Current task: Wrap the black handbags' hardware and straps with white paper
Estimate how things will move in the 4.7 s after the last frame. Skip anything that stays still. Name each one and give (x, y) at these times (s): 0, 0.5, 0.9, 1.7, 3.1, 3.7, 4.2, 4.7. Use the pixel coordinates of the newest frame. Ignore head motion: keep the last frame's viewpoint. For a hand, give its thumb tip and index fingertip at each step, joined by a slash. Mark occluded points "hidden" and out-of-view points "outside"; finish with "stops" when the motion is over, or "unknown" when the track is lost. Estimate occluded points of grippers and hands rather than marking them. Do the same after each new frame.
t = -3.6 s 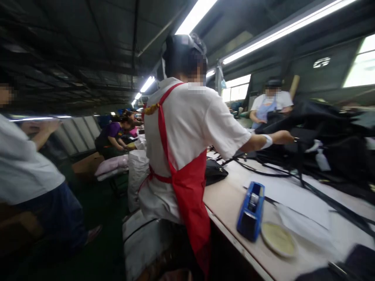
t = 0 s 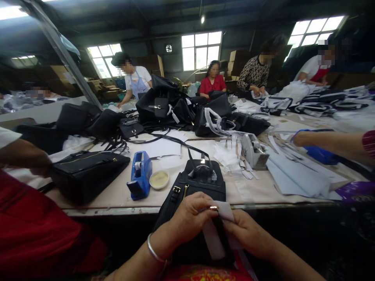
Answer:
black handbag with gold zipper: (190, 199) (191, 194) (188, 205) (186, 206) hidden hidden (189, 204) (186, 206)
white wrapping paper piece: (219, 222) (220, 223) (222, 217) (213, 214) hidden hidden (222, 213) (227, 214)
left hand: (216, 214)/(221, 214) (201, 190)/(212, 194) (221, 205)/(226, 212) (216, 204)/(219, 213) unknown
right hand: (219, 223)/(216, 232) (221, 219)/(214, 216) (218, 216)/(210, 207) (218, 223)/(218, 235) (267, 148)/(264, 152) (264, 155)/(263, 160) (255, 176)/(255, 180) (227, 213)/(235, 229)

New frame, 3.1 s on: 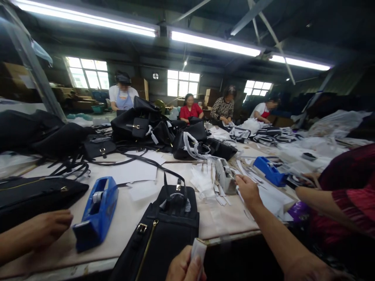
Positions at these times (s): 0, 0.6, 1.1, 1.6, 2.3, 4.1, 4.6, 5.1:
black handbag with gold zipper: hidden hidden (159, 249) (155, 253) (155, 253) hidden hidden (128, 246)
white wrapping paper piece: hidden hidden (196, 257) (202, 258) (204, 259) hidden hidden (162, 255)
translucent white sheet: (202, 181) (202, 181) (202, 181) (202, 181) (202, 181) (149, 166) hidden hidden
right hand: (236, 176)/(234, 179) (234, 181)/(235, 186) (228, 204)/(229, 208) (202, 257)/(210, 279) (204, 262)/(209, 279) (137, 150)/(134, 151) (54, 196)/(57, 188) (158, 253)/(161, 260)

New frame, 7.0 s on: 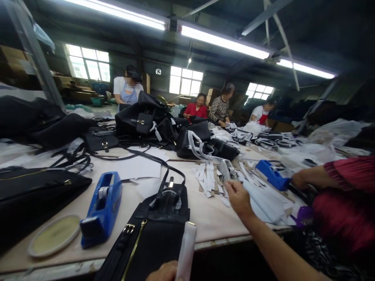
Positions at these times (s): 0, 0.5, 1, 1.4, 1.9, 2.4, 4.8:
black handbag with gold zipper: hidden hidden (150, 253) (148, 257) (144, 264) (145, 260) (125, 269)
white wrapping paper piece: hidden hidden (194, 251) (195, 258) (194, 269) (194, 271) hidden
right hand: (225, 185)/(223, 186) (240, 177)/(240, 179) (237, 190)/(238, 195) (205, 260)/(209, 276) (192, 280)/outside outside (137, 193)/(139, 199)

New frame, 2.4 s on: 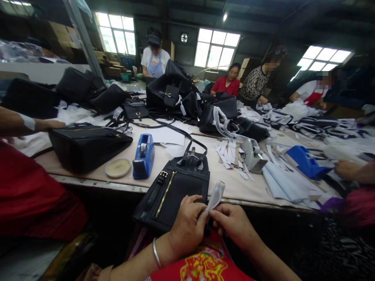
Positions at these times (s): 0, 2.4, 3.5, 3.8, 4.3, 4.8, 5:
black handbag with gold zipper: (176, 190) (166, 186) (175, 187) (178, 189) (175, 190) (177, 195) (177, 194)
white wrapping paper piece: (215, 197) hidden (215, 216) stops
white wrapping paper piece: hidden (163, 156) (161, 200) (166, 205) (171, 197) stops
left hand: (205, 212)/(209, 218) (145, 200)/(156, 202) (146, 188)/(161, 199) (166, 195)/(170, 203) (170, 194)/(176, 199) (173, 196)/(176, 204) (174, 197)/(177, 206)
right hand: (209, 210)/(212, 221) (170, 146)/(170, 153) (164, 185)/(164, 189) (165, 186)/(170, 192) (177, 196)/(168, 188) (175, 201)/(171, 181) (180, 199)/(173, 180)

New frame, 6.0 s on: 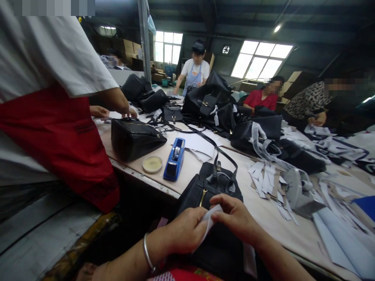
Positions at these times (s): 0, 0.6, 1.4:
black handbag with gold zipper: (214, 212) (220, 206) hidden
white wrapping paper piece: (210, 220) (218, 214) hidden
left hand: (210, 221)/(210, 229) (224, 217)/(212, 230) unknown
right hand: (212, 216)/(209, 203) (254, 188)/(250, 184) (316, 202)/(313, 205)

